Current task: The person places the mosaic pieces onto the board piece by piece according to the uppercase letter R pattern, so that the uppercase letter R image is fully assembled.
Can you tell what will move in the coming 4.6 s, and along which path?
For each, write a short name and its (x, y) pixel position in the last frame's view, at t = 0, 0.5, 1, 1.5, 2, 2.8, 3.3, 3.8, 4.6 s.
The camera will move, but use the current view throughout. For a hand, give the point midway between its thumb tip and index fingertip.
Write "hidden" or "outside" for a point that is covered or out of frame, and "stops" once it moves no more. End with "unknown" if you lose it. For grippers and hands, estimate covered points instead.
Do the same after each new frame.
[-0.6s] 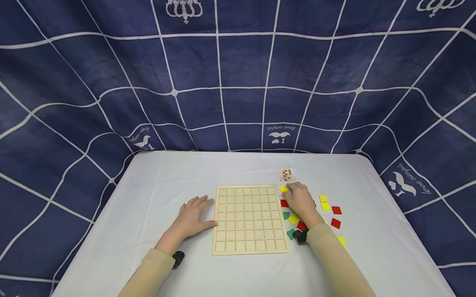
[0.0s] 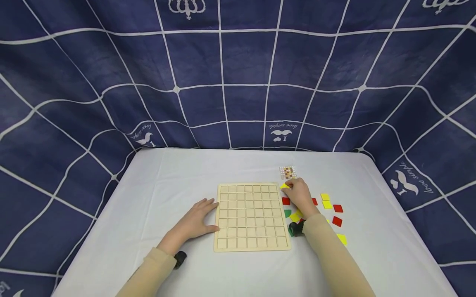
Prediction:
yellow square tile: (285, 186) (286, 188) (272, 186) (243, 195) stops
red square tile: (286, 201) (286, 201) (286, 201) (286, 201) (286, 201) (286, 201) (286, 201) (288, 198) (252, 195)
right hand: (283, 189) (284, 192) (270, 187) (241, 195) (238, 197) (286, 195) (283, 203) (285, 202) (250, 195)

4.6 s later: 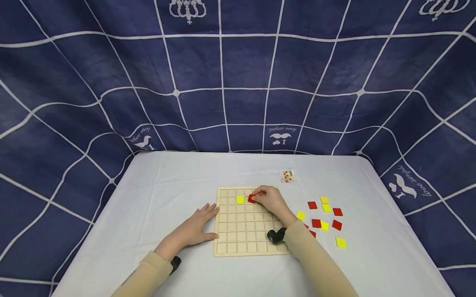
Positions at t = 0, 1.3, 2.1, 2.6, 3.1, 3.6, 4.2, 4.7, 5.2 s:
yellow square tile: (324, 200) (324, 200) (324, 199) (324, 199) (324, 198) (320, 193) (275, 190) (258, 197) (258, 200)
right hand: (250, 198) (248, 197) (314, 194) (325, 202) (326, 203) (320, 197) (275, 191) (257, 197) (255, 199)

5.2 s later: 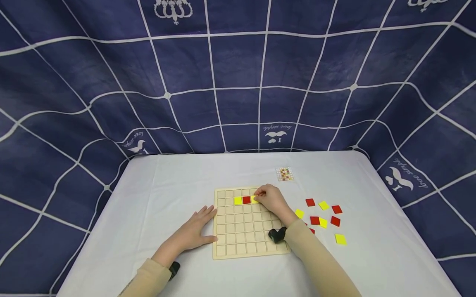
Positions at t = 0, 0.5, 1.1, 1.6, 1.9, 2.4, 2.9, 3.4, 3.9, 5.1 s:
green quarter-circle tile: (285, 215) (285, 215) (285, 215) (287, 216) (288, 216) (286, 200) (273, 192) (263, 198) stops
right hand: (252, 199) (258, 195) (282, 208) (284, 220) (285, 221) (281, 205) (271, 194) (260, 197) (259, 199) (307, 197)

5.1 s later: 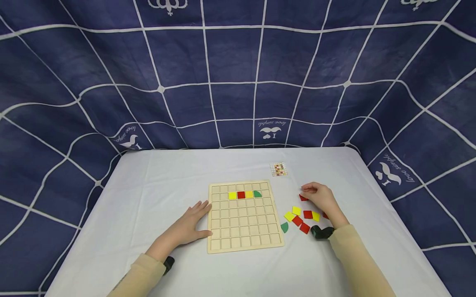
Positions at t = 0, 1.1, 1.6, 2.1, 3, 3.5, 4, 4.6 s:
red square tile: (303, 197) (290, 193) (267, 195) (260, 201) stops
right hand: (301, 192) (288, 194) (266, 196) (257, 201) (256, 202) (273, 208) (284, 229) (284, 233)

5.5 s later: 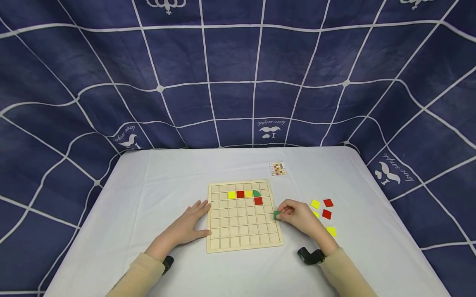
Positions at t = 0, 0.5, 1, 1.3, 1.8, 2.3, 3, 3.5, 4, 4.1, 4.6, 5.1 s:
green quarter-circle tile: (277, 214) (261, 209) stops
yellow square tile: (296, 209) (296, 209) (296, 209) (296, 209) (296, 209) (296, 209) (296, 209) (297, 210) (297, 210) (297, 211) (292, 206) (267, 202)
right hand: (276, 218) (259, 209) (256, 210) (256, 211) (257, 211) (267, 205) (293, 211) (294, 214) (294, 215) (295, 215) (291, 209) (267, 202)

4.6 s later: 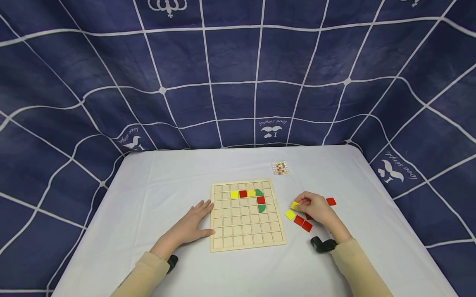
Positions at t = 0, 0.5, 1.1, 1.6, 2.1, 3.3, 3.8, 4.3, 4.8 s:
yellow square tile: (295, 205) (270, 201) (254, 208) stops
red square tile: (331, 201) (331, 201) (331, 201) (331, 201) (331, 201) (330, 201) (330, 199) (329, 199) (299, 193)
right hand: (293, 208) (269, 201) (252, 208) (250, 210) (249, 210) (332, 198) (330, 202) (327, 202) (299, 194)

